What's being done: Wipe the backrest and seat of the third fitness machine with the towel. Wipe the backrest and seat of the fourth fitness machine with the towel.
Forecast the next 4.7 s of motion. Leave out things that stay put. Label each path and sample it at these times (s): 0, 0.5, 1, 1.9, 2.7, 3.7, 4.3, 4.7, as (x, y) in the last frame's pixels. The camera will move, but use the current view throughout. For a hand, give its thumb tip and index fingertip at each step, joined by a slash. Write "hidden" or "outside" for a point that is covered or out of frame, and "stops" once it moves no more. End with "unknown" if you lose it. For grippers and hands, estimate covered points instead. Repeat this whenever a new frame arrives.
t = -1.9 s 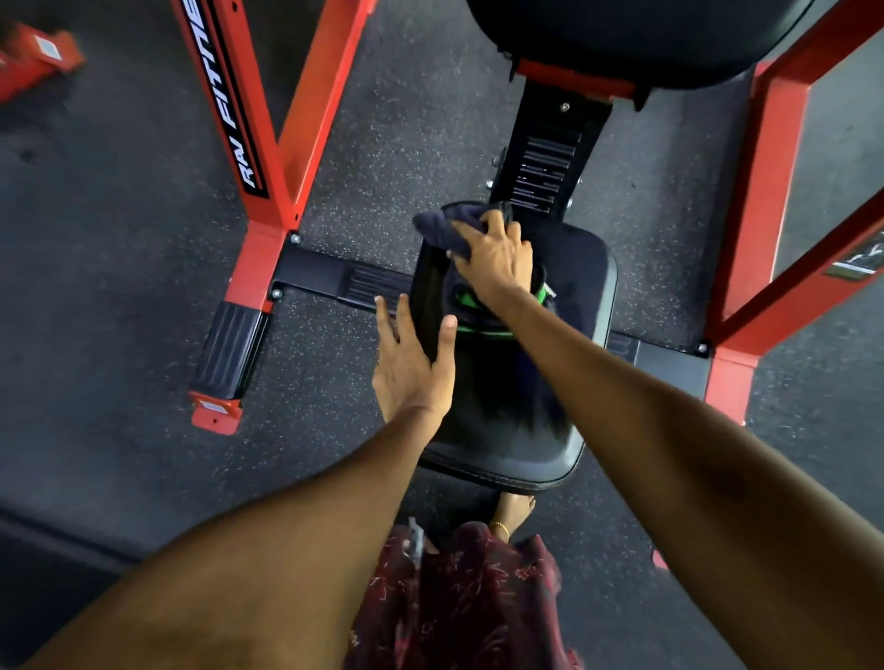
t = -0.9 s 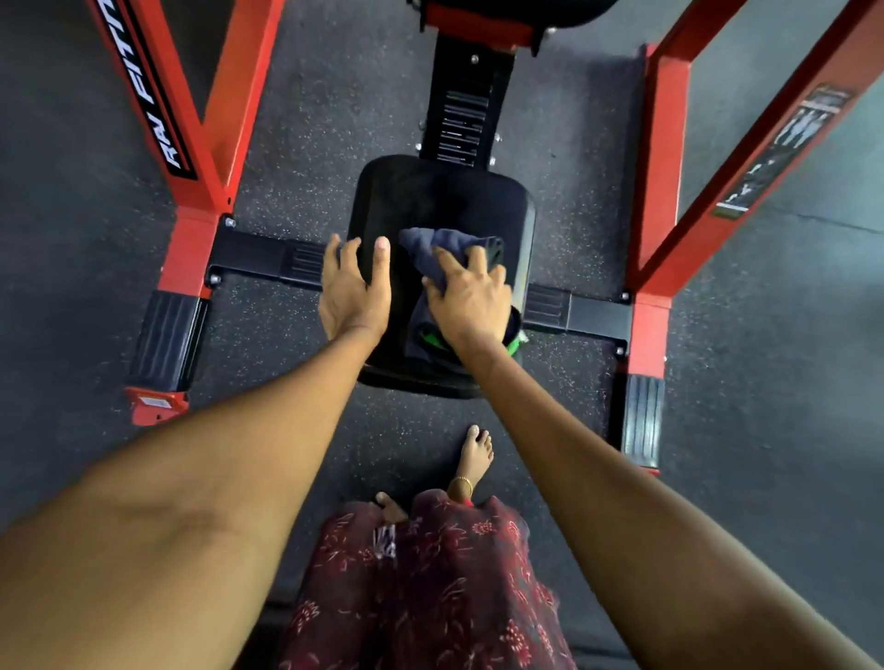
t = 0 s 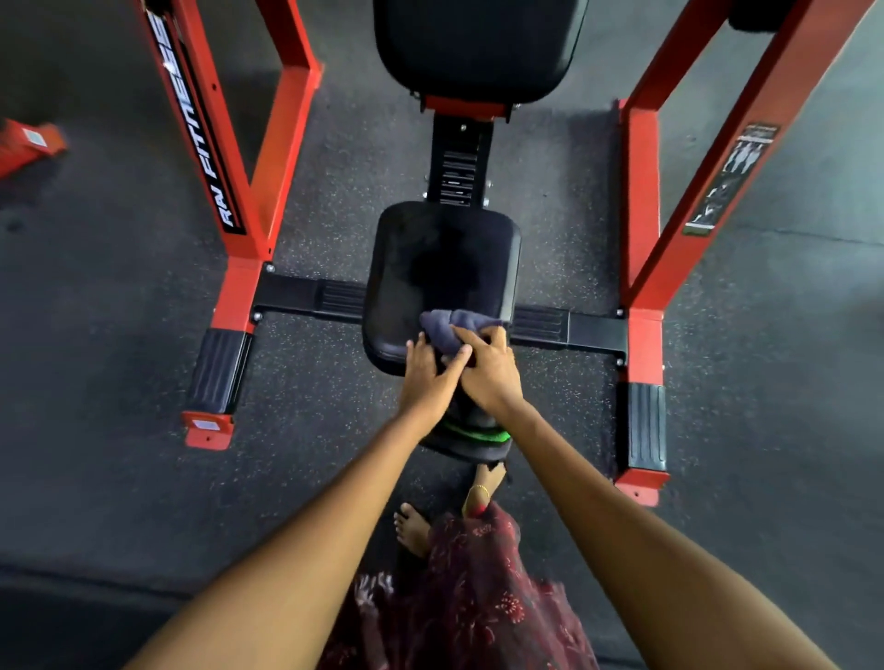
dark blue towel with green lining: (466, 380) (454, 380) (44, 372) outside outside outside outside outside
left hand: (465, 346)/(443, 338) (435, 338)/(421, 325) outside outside outside outside outside outside
right hand: (452, 355)/(455, 323) (467, 344)/(461, 357) (33, 373)/(65, 310) outside outside outside outside outside

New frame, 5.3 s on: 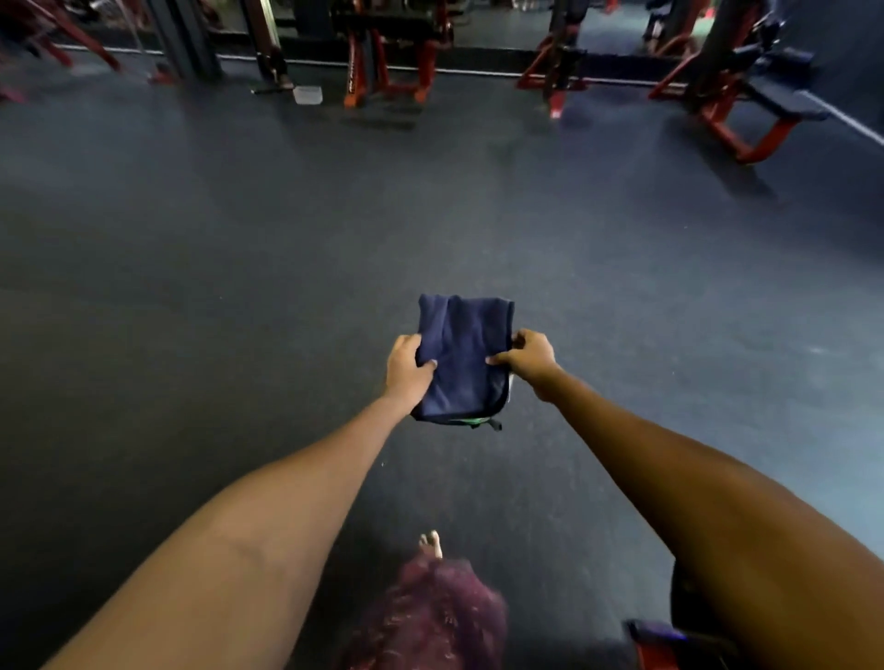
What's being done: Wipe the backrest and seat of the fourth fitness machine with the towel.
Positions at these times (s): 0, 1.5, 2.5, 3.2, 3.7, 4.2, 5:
dark blue towel with green lining: (463, 359) (520, 83) (536, 27) (539, 8) (535, 4) outside outside
left hand: (430, 363)/(427, 345) (503, 71)/(505, 76) (524, 16)/(525, 20) (532, 8)/(529, 4) outside outside outside
right hand: (487, 364)/(505, 353) (533, 79)/(539, 77) (544, 25)/(549, 25) (545, 9)/(549, 4) outside outside outside

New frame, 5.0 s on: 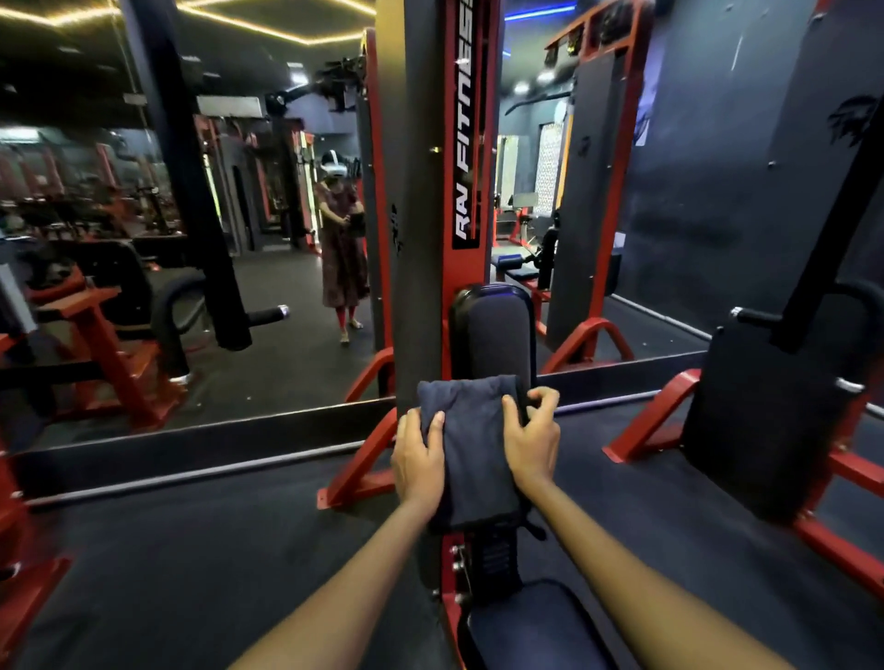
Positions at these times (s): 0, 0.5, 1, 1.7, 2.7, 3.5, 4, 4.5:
dark blue towel with green lining: (474, 452) (484, 343) (484, 336) (487, 320) (501, 316) (481, 322) (475, 340) (478, 374)
left hand: (436, 413)/(437, 429) (470, 325)/(456, 331) (447, 269)/(461, 273) (446, 275)/(462, 275) (484, 322)/(468, 291) (475, 385)/(446, 348) (481, 435)/(450, 399) (492, 479)/(455, 442)
right hand: (507, 400)/(526, 400) (510, 317)/(513, 308) (480, 310)/(509, 289) (465, 300)/(489, 274) (482, 282)/(490, 268) (454, 322)/(450, 295) (449, 357)/(443, 325) (456, 385)/(446, 357)

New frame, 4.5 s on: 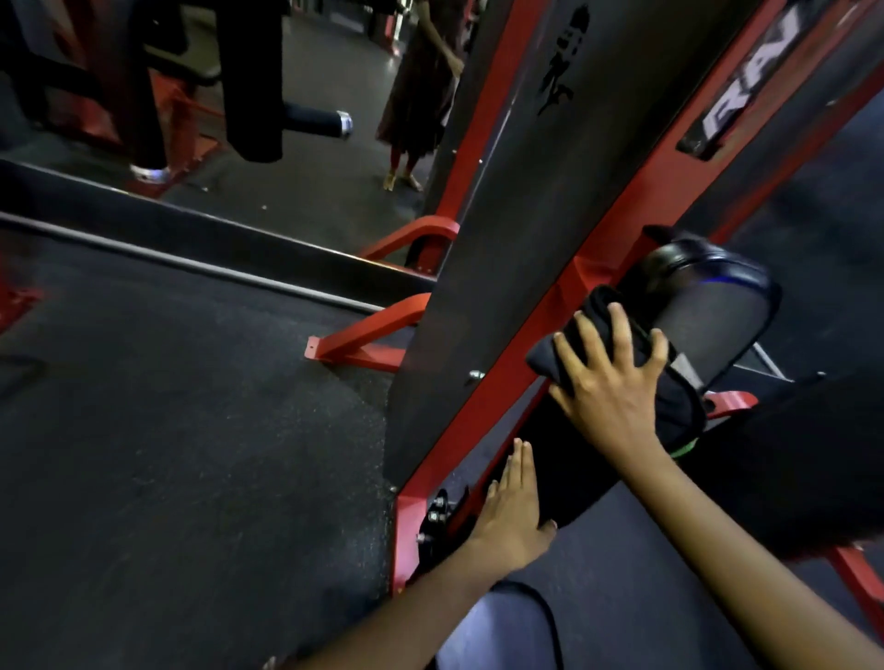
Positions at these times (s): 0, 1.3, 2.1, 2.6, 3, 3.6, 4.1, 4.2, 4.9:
dark blue towel with green lining: (617, 380) (563, 476) (691, 311) (723, 319) (709, 323) (659, 413) (656, 427) (685, 406) (638, 446)
left hand: (554, 517)/(522, 438) (525, 532)/(503, 479) (632, 379)/(611, 287) (660, 344)/(714, 232) (671, 319)/(726, 235) (798, 318)/(781, 287) (778, 369)/(761, 283) (779, 370)/(763, 284) (745, 362)/(741, 301)
right hand: (569, 373)/(580, 329) (525, 463)/(522, 438) (710, 236)/(726, 207) (756, 257)/(766, 230) (758, 266)/(763, 251) (722, 378)/(729, 363) (729, 371)/(710, 367) (775, 339)/(733, 342) (688, 399)/(672, 390)

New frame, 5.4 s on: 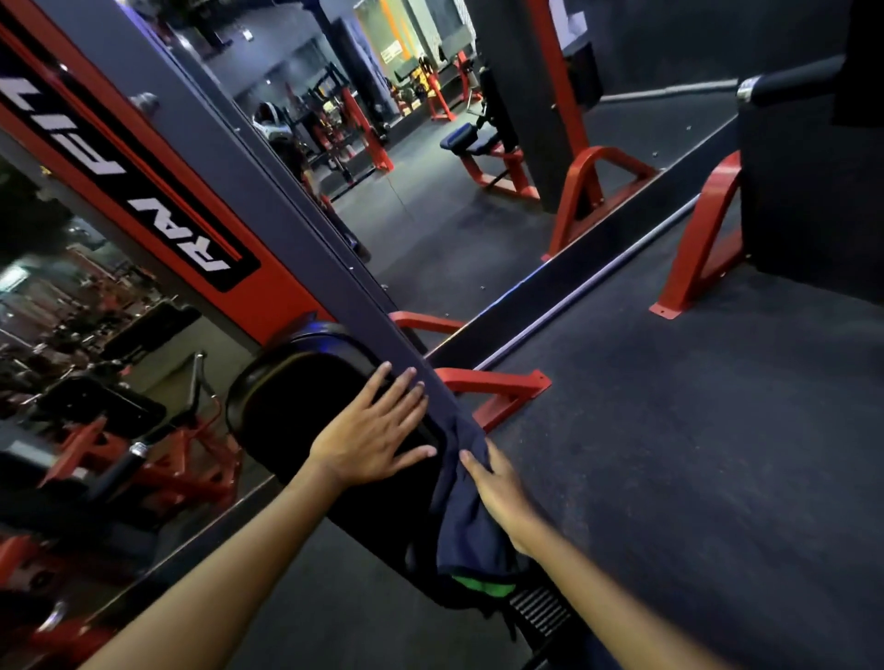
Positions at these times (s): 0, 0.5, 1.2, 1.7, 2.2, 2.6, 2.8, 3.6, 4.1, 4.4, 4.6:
dark blue towel with green lining: (477, 511) (486, 522) (514, 574) (507, 584) (427, 529) (407, 517) (330, 501) (376, 468) (374, 484) (408, 537) (378, 546)
left hand: (431, 438)/(408, 392) (433, 448)/(413, 397) (469, 522)/(452, 460) (468, 533)/(462, 472) (382, 498)/(389, 441) (300, 390)/(302, 342) (293, 388)/(303, 344) (307, 436)/(300, 348) (312, 425)/(313, 357) (319, 411)/(325, 369) (331, 425)/(343, 381)
right hand: (449, 450)/(460, 434) (467, 455)/(480, 438) (509, 507)/(518, 506) (517, 511)/(531, 511) (448, 470)/(476, 456) (418, 458)/(452, 440) (295, 464)/(325, 421) (361, 416)/(397, 384) (358, 446)/(390, 411) (389, 501)/(428, 466) (354, 520)/(385, 479)

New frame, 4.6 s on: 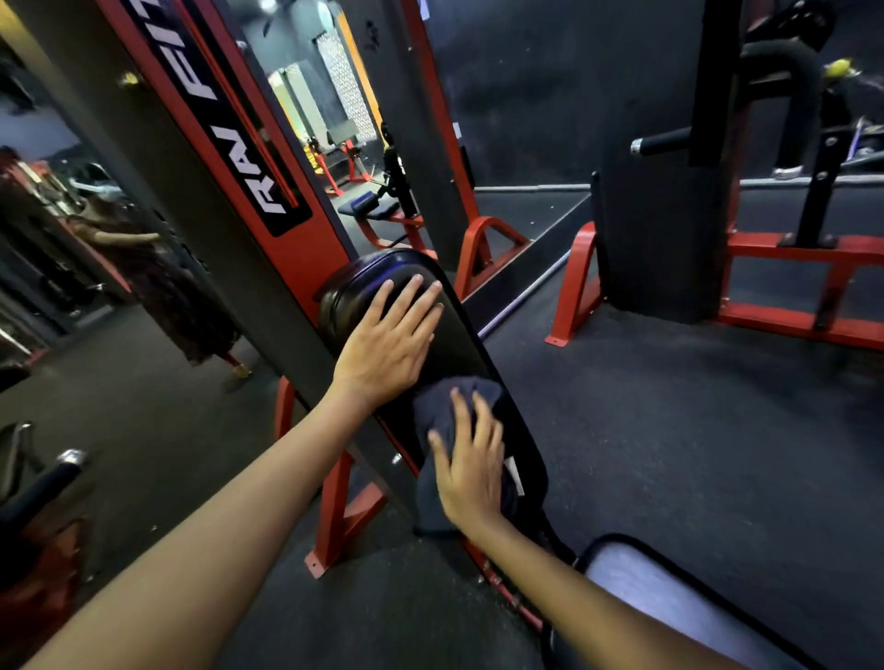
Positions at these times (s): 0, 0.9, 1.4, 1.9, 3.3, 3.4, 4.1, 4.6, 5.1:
dark blue towel with green lining: (459, 453) (474, 497) (485, 538) (511, 537) outside outside outside outside (620, 648)
left hand: (425, 330)/(428, 296) (467, 377)/(458, 327) (473, 403)/(476, 365) (484, 406)/(482, 366) outside outside outside outside outside
right hand: (434, 432)/(455, 395) (464, 459)/(490, 445) (498, 482)/(525, 483) (538, 488)/(560, 501) outside outside outside outside (577, 668)/(552, 629)

